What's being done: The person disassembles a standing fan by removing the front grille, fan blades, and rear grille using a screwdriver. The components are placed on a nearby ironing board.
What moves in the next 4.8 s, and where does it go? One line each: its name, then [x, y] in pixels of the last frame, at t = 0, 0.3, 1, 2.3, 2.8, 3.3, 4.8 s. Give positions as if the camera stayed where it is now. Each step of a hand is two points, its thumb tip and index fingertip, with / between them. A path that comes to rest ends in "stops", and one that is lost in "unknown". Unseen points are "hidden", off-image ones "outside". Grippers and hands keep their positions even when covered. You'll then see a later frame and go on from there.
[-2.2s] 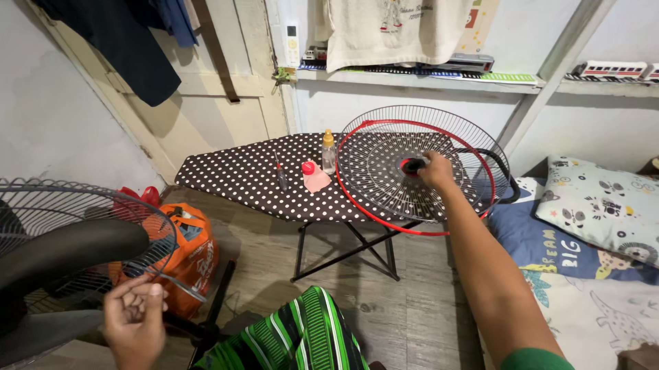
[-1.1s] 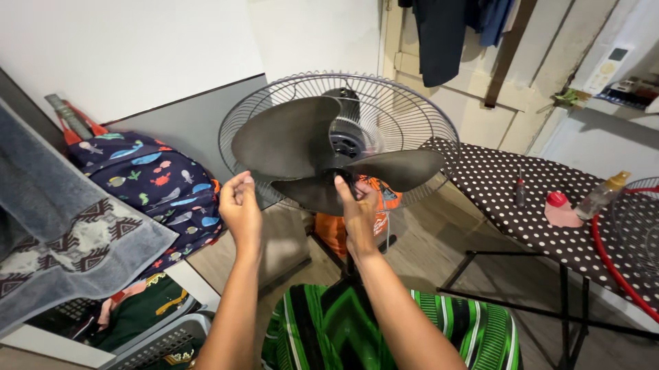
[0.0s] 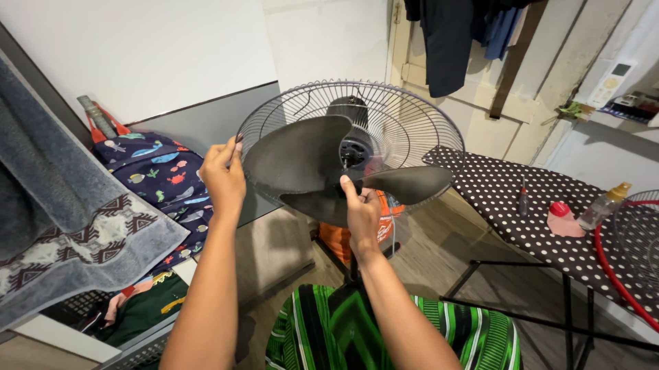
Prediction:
dark three-blade fan propeller: [348, 182] [352, 201] [635, 268] outside outside [604, 229] [604, 229]
gray wire rear fan grille: [352, 149] [347, 154] [338, 161] [338, 161] [338, 161] [338, 161] [354, 147]
left hand: [238, 146]/[235, 136] [236, 150]/[232, 137] [335, 179]/[332, 179] unknown
right hand: [346, 180]/[350, 192] [346, 201]/[354, 212] [602, 254]/[621, 262] outside outside outside [364, 148]/[346, 153]

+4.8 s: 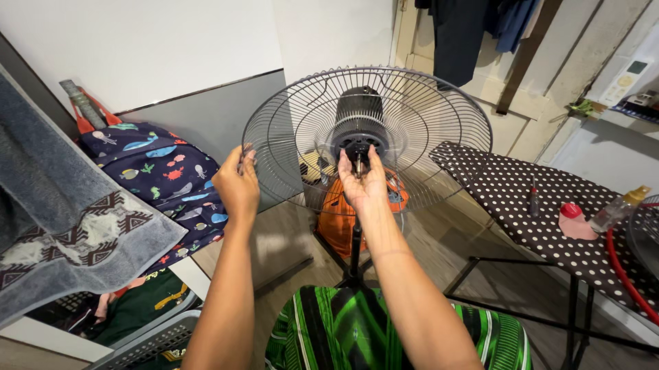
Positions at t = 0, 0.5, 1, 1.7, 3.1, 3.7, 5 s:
right hand: [374, 145]/[353, 149] [373, 145]/[356, 149] [357, 145]/[368, 154] [375, 146]/[363, 158] [367, 143]/[355, 155] [371, 147]/[371, 156] [363, 144]/[352, 153]

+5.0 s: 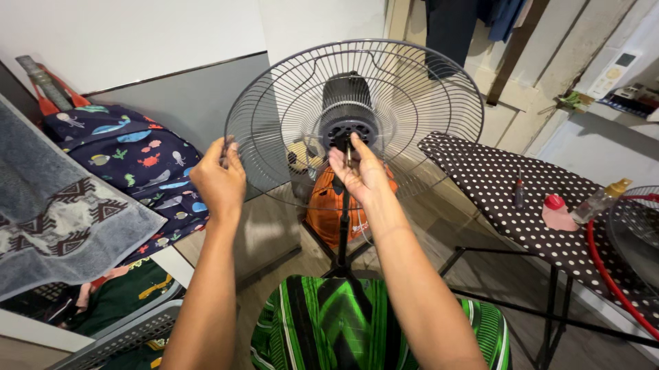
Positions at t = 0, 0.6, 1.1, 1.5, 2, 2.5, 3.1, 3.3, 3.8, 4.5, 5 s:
gray wire rear fan grille: [350, 129] [353, 132] [350, 133] [351, 129] [354, 124] [357, 119] [360, 118] [358, 115] [359, 100] stops
black grille lock nut: [347, 140] [350, 142] [346, 143] [346, 140] [350, 135] [353, 129] [358, 124] [354, 123] [357, 107] stops
left hand: [233, 144]/[228, 136] [243, 143]/[238, 135] [237, 130]/[246, 127] [238, 117]/[246, 119] [243, 91]/[250, 103] [250, 84]/[255, 97] [255, 81]/[258, 95] [255, 80]/[258, 94] [256, 62]/[260, 85] [261, 60]/[263, 85] [261, 61]/[265, 85]
right hand: [352, 134]/[342, 143] [363, 137]/[358, 141] [362, 136]/[343, 149] [361, 131]/[347, 144] [363, 128]/[351, 138] [353, 121]/[365, 133] [346, 126]/[372, 119] [341, 129]/[365, 114] [345, 123]/[364, 100] [346, 120]/[366, 96] [355, 129]/[356, 100]

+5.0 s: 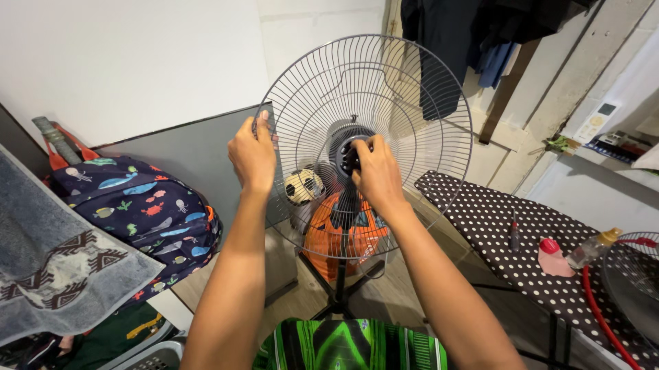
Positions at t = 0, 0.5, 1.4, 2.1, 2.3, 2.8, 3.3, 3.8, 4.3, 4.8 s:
right hand: [355, 173]/[356, 146] [351, 171]/[369, 150] [345, 167]/[372, 151] [346, 166]/[374, 147] [351, 170]/[365, 144] [348, 173]/[370, 146] [347, 173]/[367, 146] [348, 173]/[367, 143] [343, 171]/[372, 147] [345, 175]/[357, 150]

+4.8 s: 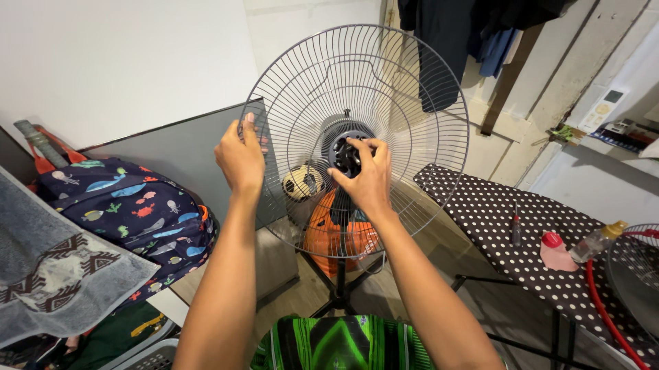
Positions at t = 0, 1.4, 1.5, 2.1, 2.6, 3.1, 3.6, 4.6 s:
gray wire rear fan grille: [351, 148] [352, 159] [358, 160] [466, 181] outside outside outside outside
black grille lock nut: [352, 155] [389, 187] [405, 192] outside outside outside outside outside
left hand: [248, 114]/[254, 131] [237, 116]/[246, 131] [236, 116]/[247, 132] [347, 106]/[349, 125] [575, 163]/[565, 180] [647, 260]/[641, 245] [614, 256]/[618, 245] outside
right hand: [338, 170]/[350, 144] [379, 198]/[397, 169] [394, 203]/[413, 172] outside outside outside outside outside

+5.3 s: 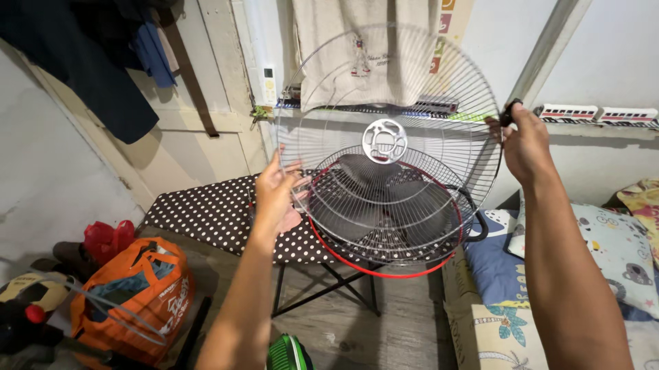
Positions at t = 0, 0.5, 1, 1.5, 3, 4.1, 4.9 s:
dark three-blade fan propeller: [385, 199] [385, 199] [385, 199] [385, 199] [495, 124] [399, 188] [390, 194]
gray wire rear fan grille: [384, 142] [331, 196] [301, 204] [275, 171] [279, 146] [371, 197] [374, 199]
black grille lock nut: [510, 112] [389, 172] [327, 215] [307, 185] [312, 156] hidden hidden
left hand: [293, 173]/[280, 146] [238, 211]/[232, 185] [211, 237]/[202, 212] [187, 223]/[172, 201] [202, 193]/[185, 177] [331, 217]/[314, 201] [325, 204]/[322, 202]
right hand: [517, 105]/[505, 109] [392, 184]/[387, 157] [333, 233]/[319, 203] [419, 136]/[421, 132] [490, 133]/[513, 116] [391, 195]/[403, 174] [383, 204]/[396, 184]

